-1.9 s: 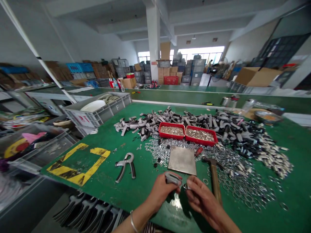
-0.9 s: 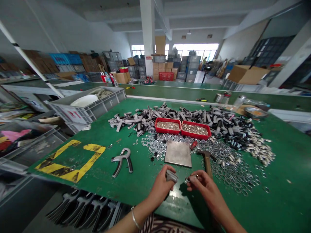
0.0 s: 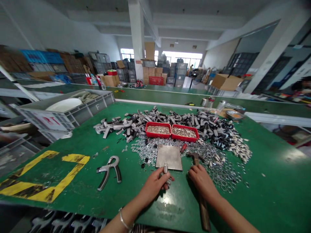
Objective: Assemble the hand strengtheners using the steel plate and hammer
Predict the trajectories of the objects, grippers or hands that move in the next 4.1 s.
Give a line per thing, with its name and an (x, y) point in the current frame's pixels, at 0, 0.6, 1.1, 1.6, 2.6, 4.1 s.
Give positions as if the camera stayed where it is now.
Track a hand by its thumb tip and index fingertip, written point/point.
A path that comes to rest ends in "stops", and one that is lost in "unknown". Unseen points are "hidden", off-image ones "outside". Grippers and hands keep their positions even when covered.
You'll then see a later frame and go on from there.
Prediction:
grey and black hand strengthener body: (164, 178) (172, 170) (174, 164) (175, 161) (170, 161) (173, 165)
silver metal spring: (166, 168) (169, 160) (169, 153) (170, 149) (165, 148) (171, 155)
black adjustment knob: hidden hidden hidden (222, 142) (180, 160) (182, 166)
left hand: (170, 172)/(170, 177) (174, 162)/(174, 164) (176, 153)/(176, 160) (177, 149)/(177, 156) (171, 149)/(173, 154) (173, 157)/(176, 159)
right hand: (190, 173)/(190, 179) (178, 172)/(177, 170) (207, 156)/(204, 153) (218, 145)/(218, 145) (183, 165)/(179, 159) (177, 169)/(177, 173)

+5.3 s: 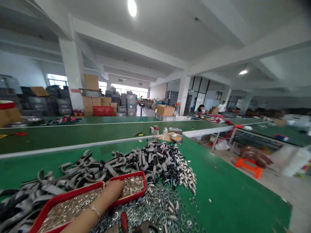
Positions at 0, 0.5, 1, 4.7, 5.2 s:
grey hooked strengthener handle: hidden hidden hidden (38, 182) outside
wooden-handled claw hammer: (146, 228) (146, 228) outside hidden outside

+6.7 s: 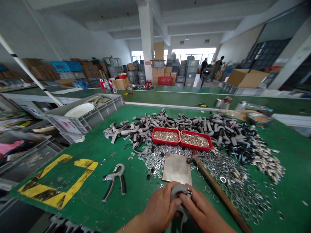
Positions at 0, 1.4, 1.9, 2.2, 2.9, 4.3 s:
grey and black hand strengthener body: (184, 206) (178, 168) (178, 168) (178, 168) (179, 173) (178, 172)
wooden-handled claw hammer: (214, 186) (214, 186) (214, 186) (214, 186) (214, 186) (205, 175)
left hand: (178, 199)/(179, 188) (190, 139)/(189, 141) (189, 133)/(189, 132) (180, 143)/(180, 143) (177, 163)/(176, 166) (179, 167)/(178, 162)
right hand: (181, 197)/(177, 200) (195, 139)/(195, 139) (194, 139)/(194, 138) (196, 140)/(197, 138) (193, 153)/(193, 157) (206, 178)/(203, 179)

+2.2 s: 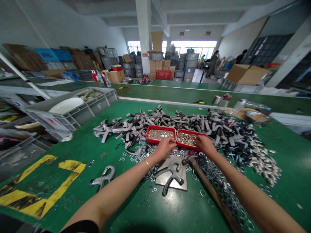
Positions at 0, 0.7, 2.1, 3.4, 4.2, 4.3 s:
grey and black hand strengthener body: (172, 171) (173, 176) (173, 175) (169, 173) (171, 177) (171, 177)
wooden-handled claw hammer: (206, 183) (206, 183) (202, 177) (207, 175) (206, 172) (205, 171)
left hand: (176, 144)/(176, 144) (171, 166)/(170, 168) (173, 171)/(172, 165) (212, 196)/(210, 193) (181, 163)/(179, 166) (181, 164)/(180, 166)
right hand: (193, 140)/(194, 138) (189, 156)/(189, 159) (202, 182)/(198, 182) (212, 180)/(209, 177) (206, 178)/(204, 178) (205, 178)/(204, 178)

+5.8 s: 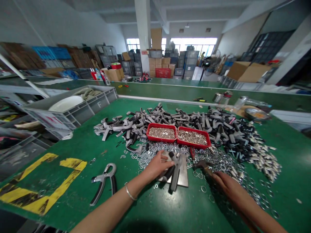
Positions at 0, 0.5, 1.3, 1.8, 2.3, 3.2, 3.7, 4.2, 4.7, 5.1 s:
wooden-handled claw hammer: (215, 178) (219, 186) (219, 186) (219, 186) (219, 186) (219, 186) (219, 186) (219, 186) (215, 182) (215, 173)
red-handled awl: (192, 153) (195, 148) (185, 154) (185, 144) (187, 152) stops
left hand: (171, 162)/(166, 150) (175, 178)/(170, 164) (172, 176)/(169, 164) (173, 177)/(170, 162) (159, 131)/(158, 131) (170, 162)/(170, 165) (172, 169)/(174, 167) (160, 152)/(164, 151) unknown
right hand: (212, 174)/(212, 179) (192, 150)/(195, 151) (178, 156)/(179, 157) (182, 144)/(180, 150) (171, 134)/(172, 135) (189, 162)/(189, 167) (183, 168)/(184, 173) (174, 167)/(172, 169) (210, 180)/(210, 176) (219, 181)/(223, 182)

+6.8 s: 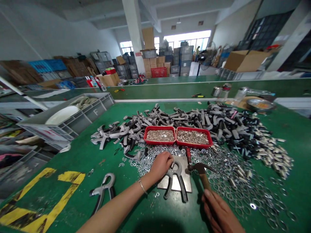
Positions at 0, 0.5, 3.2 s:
grey and black hand strengthener body: (175, 177) (175, 178) (93, 205)
wooden-handled claw hammer: (207, 188) (202, 180) (208, 213)
grey and black strengthener handle: (133, 156) (133, 156) (121, 195)
left hand: (172, 159)/(172, 162) (175, 163)/(173, 163) (132, 190)/(134, 187)
right hand: (205, 191)/(204, 202) (201, 182)/(203, 190) unknown

